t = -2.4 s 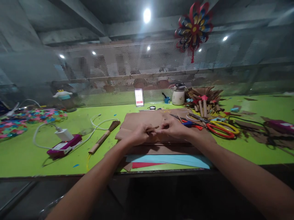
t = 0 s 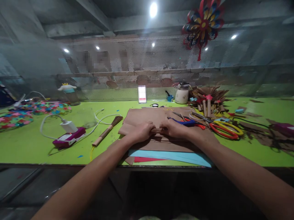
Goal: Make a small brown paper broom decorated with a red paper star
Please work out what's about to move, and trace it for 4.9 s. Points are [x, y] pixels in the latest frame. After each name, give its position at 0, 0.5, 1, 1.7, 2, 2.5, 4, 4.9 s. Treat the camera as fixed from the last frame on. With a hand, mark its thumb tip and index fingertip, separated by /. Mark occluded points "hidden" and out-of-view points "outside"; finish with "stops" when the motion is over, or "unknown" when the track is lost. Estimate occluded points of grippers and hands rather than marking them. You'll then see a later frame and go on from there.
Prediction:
right hand: [162, 132]/[162, 134] [165, 134]/[165, 135] [165, 131]/[163, 133] [162, 130]/[162, 133] [164, 129]/[167, 131] [168, 127]/[169, 130] [162, 130]/[164, 134] [164, 132]/[165, 135]

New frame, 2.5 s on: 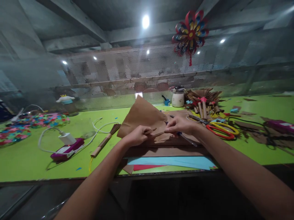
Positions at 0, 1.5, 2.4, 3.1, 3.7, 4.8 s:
left hand: [155, 135]/[149, 139] [155, 133]/[153, 134] [153, 138]/[153, 139] [152, 138]/[151, 141] [154, 138]/[154, 139] [155, 138]/[154, 134]
right hand: [165, 132]/[167, 135] [160, 136]/[163, 140] [162, 137]/[164, 140] [167, 140]/[167, 140] [161, 136]/[160, 137] [162, 131]/[165, 134]

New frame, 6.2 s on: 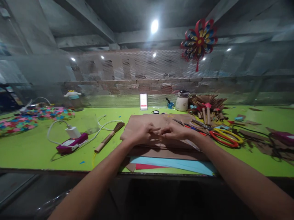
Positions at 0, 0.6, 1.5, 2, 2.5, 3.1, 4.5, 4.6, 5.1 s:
pleated brown paper piece: [154, 130] [155, 135] [153, 132] [151, 130] [153, 130] [153, 131] [154, 133] [154, 135] [156, 137]
pleated brown paper piece: [158, 134] [159, 138] [158, 141] [159, 137] [159, 136] [161, 135] [158, 137] [158, 139] [160, 139]
left hand: [156, 133]/[156, 134] [156, 139]/[153, 140] [152, 141]/[151, 143] [158, 138]/[158, 140] [159, 139]/[158, 139] [159, 139]/[159, 138] [158, 136]/[154, 139] [158, 140]/[152, 141] [158, 139]/[154, 141]
right hand: [163, 138]/[161, 140] [162, 138]/[161, 141] [166, 142]/[166, 143] [165, 135]/[164, 137] [162, 135]/[159, 135] [166, 131]/[169, 134] unknown

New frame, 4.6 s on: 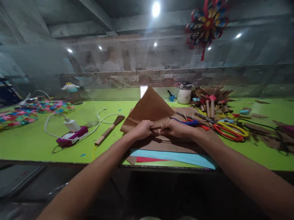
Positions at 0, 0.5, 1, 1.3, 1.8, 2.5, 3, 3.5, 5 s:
pleated brown paper piece: [155, 128] [156, 130] [157, 131] [155, 131] [154, 129] [152, 125] [153, 122] [153, 122] [156, 125]
pleated brown paper piece: [159, 132] [160, 132] [161, 133] [161, 134] [161, 135] [161, 125] stops
left hand: [158, 133]/[153, 134] [159, 132]/[154, 134] [159, 132]/[155, 135] [157, 132]/[154, 135] [153, 133]/[154, 136] [156, 129]/[155, 130] [159, 128]/[160, 132] stops
right hand: [162, 133]/[163, 135] [163, 132]/[165, 135] [166, 133]/[168, 136] [170, 133]/[170, 135] [172, 135]/[171, 135] [170, 126]/[164, 126] [169, 126]/[165, 123] [170, 124]/[166, 122] [165, 127]/[167, 126]

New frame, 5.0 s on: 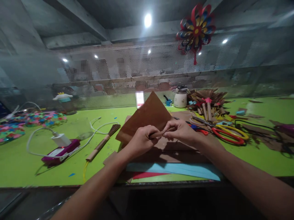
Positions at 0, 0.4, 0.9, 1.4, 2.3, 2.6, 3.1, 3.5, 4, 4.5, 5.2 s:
pleated brown paper piece: [153, 135] [154, 138] [151, 133] [150, 129] [151, 128] [151, 129] [152, 130] [151, 129] [149, 127] [146, 126] [138, 121]
pleated brown paper piece: [159, 134] [160, 136] [160, 131] [164, 126] [163, 133] [163, 135] [163, 136] [162, 134] [161, 131] [158, 133] [157, 121]
left hand: [158, 139]/[159, 139] [156, 137]/[161, 136] [159, 136]/[150, 140] [159, 134]/[150, 138] [159, 134]/[161, 141] [161, 138]/[162, 141] [162, 140]/[162, 139] [160, 138]/[160, 136] [158, 135]/[158, 138] [154, 134]/[159, 137] [147, 119]/[152, 126]
right hand: [163, 137]/[165, 135] [164, 134]/[165, 133] [168, 130]/[170, 130] [176, 115]/[174, 116] [171, 122]/[168, 124] [169, 123]/[167, 125] [169, 124]/[165, 124] [169, 123]/[165, 120] [171, 124]/[164, 118] [168, 128]/[165, 127] [163, 127]/[162, 133]

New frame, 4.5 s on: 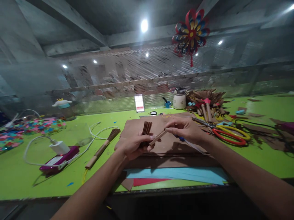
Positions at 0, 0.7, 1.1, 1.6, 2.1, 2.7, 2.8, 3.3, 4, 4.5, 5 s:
pleated brown paper piece: [146, 130] [138, 125] [138, 126] [141, 127] [142, 128] [144, 129] [145, 129] [150, 131] [154, 137] [153, 136] [138, 124]
pleated brown paper piece: [158, 137] [156, 125] [154, 129] [156, 136] [157, 138] [157, 137] [156, 137] [157, 136] [159, 136] [159, 135] [155, 122]
left hand: [154, 138]/[159, 141] [146, 123]/[152, 130] [151, 128]/[150, 133] [154, 131]/[151, 135] [155, 133]/[152, 135] [153, 132]/[152, 140] [154, 133]/[153, 140] [159, 135]/[158, 141] [154, 141]/[155, 143] [157, 137]/[156, 139] [151, 127]/[152, 129]
right hand: [168, 131]/[165, 131] [163, 131]/[162, 137] [160, 134]/[160, 144] [160, 136]/[163, 146] [159, 139]/[163, 148] [158, 139]/[159, 146] [158, 140]/[157, 146] [155, 143]/[158, 152] [163, 129]/[166, 133] [163, 133]/[165, 132] [166, 126]/[168, 126]

